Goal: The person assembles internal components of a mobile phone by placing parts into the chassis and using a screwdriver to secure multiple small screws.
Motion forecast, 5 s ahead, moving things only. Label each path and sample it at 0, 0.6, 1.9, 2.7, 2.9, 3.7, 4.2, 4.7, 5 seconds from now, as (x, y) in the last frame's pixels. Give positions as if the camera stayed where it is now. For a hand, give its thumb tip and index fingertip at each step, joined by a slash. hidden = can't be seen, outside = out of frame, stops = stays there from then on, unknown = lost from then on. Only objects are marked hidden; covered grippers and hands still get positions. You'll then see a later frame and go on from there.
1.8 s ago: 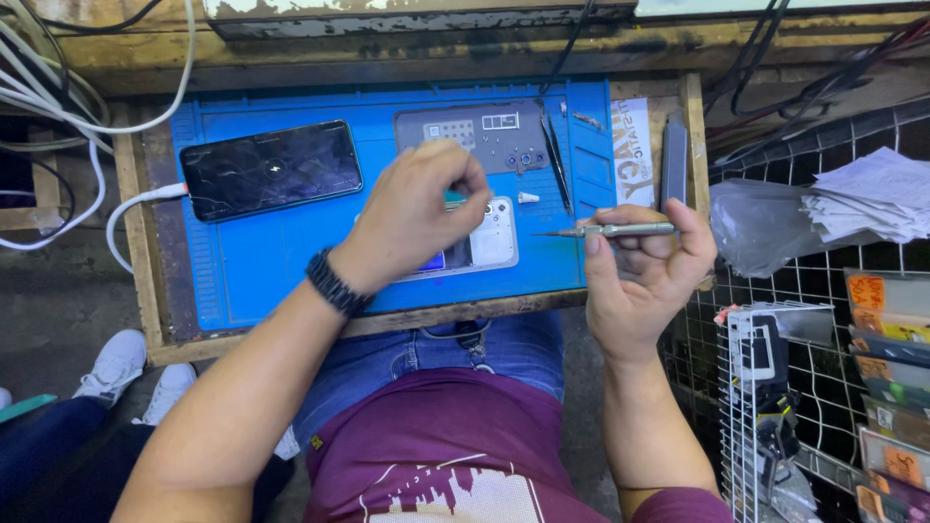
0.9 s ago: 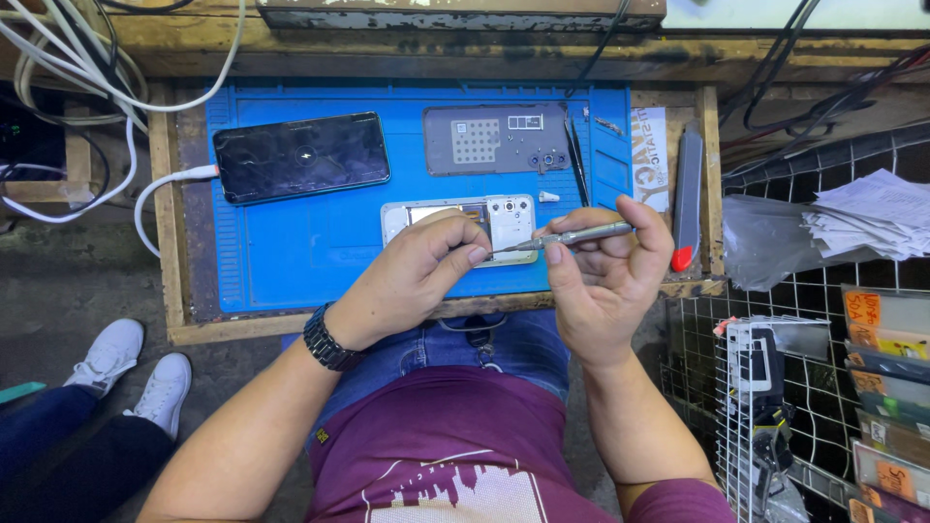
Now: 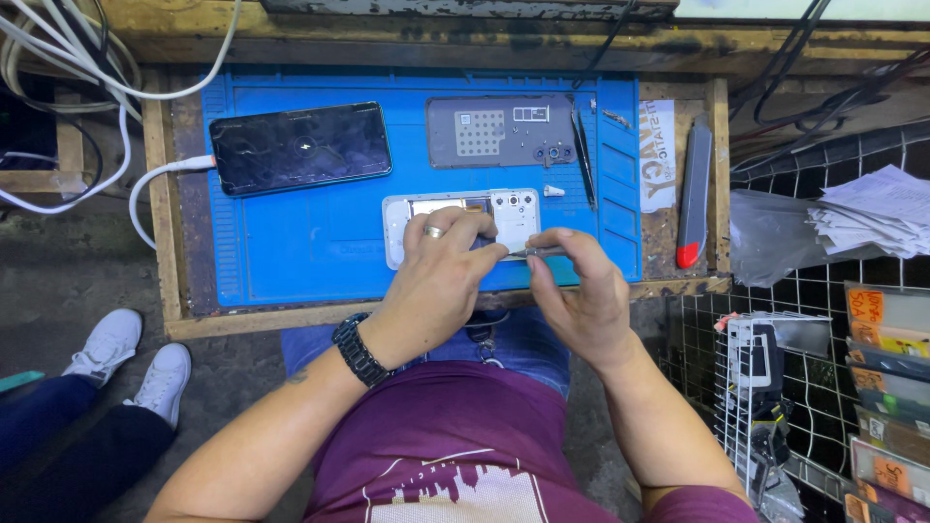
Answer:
silver precision screwdriver: (541, 251) (530, 257) hidden hidden hidden (567, 240) (655, 254) (655, 218) (618, 213)
left hand: (477, 271)/(505, 249) (472, 278)/(500, 252) (434, 281)/(424, 210) (433, 278)/(423, 210) (434, 278)/(421, 210) (446, 215)/(448, 186) (525, 155)/(514, 159) (533, 171)/(524, 166) (527, 209)/(524, 193)
right hand: (531, 260)/(566, 231) (519, 264)/(544, 237) (512, 272)/(545, 265) (507, 269)/(539, 258) (511, 268)/(539, 259) (574, 255)/(576, 239) (638, 256)/(685, 235) (637, 227)/(709, 211) (598, 222)/(674, 197)

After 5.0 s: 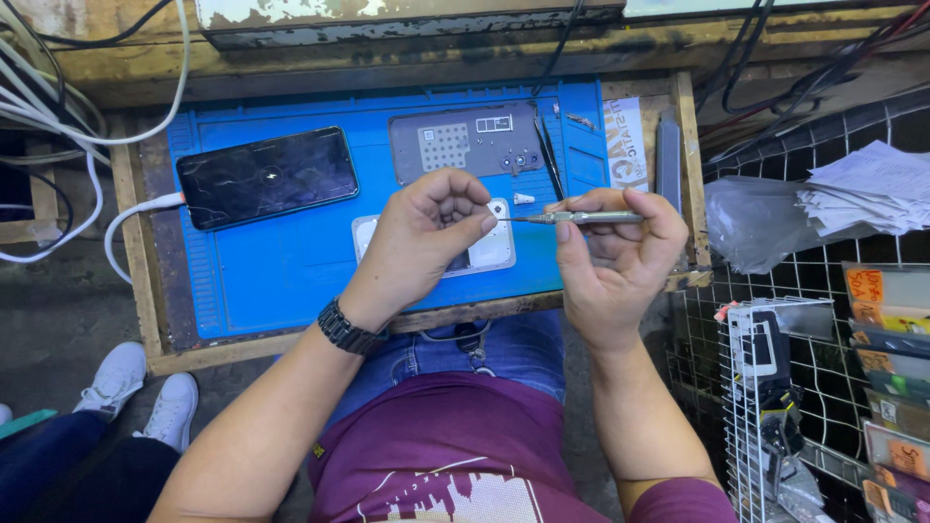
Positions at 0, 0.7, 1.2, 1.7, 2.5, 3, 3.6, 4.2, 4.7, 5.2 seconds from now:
silver precision screwdriver: (580, 218) (573, 223) (571, 223) (539, 187) (522, 194) hidden hidden hidden hidden hidden
left hand: (492, 220)/(489, 205) (488, 225)/(492, 214) (490, 233)/(491, 221) (480, 219)/(509, 170) (476, 229)/(504, 179) (415, 282)/(410, 208) (416, 290)/(403, 204) (411, 294)/(399, 213) stops
right hand: (562, 228)/(632, 199) (559, 234)/(627, 201) (552, 233)/(618, 195) (529, 195)/(559, 154) (515, 205)/(529, 186) (512, 206)/(533, 183) (504, 202)/(527, 188) (507, 207)/(527, 192) (503, 201)/(526, 188) (510, 202)/(538, 192)

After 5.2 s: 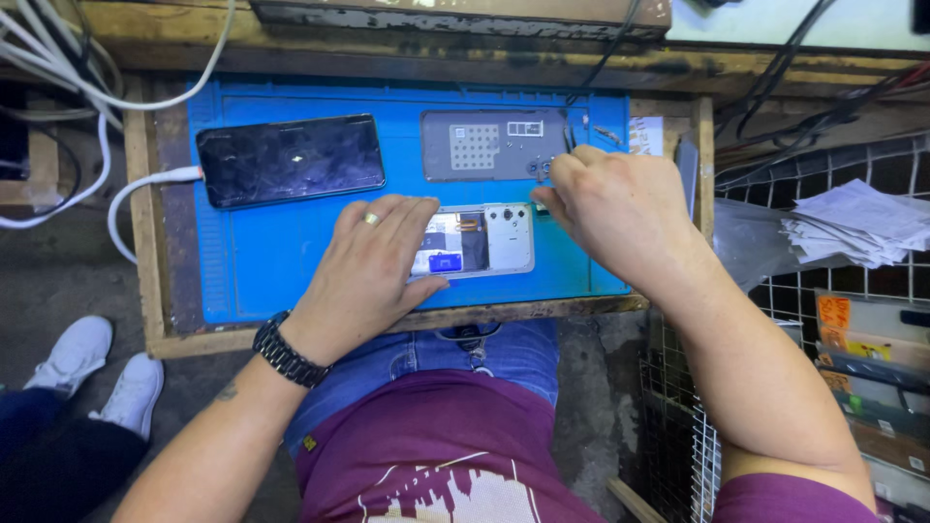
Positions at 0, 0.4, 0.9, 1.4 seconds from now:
left hand: (440, 288)/(430, 203) (444, 287)/(439, 206) (516, 149)/(512, 151) (534, 149)/(524, 150)
right hand: (540, 200)/(570, 193) (548, 202)/(562, 187) (613, 245)/(659, 211) (619, 239)/(690, 209)

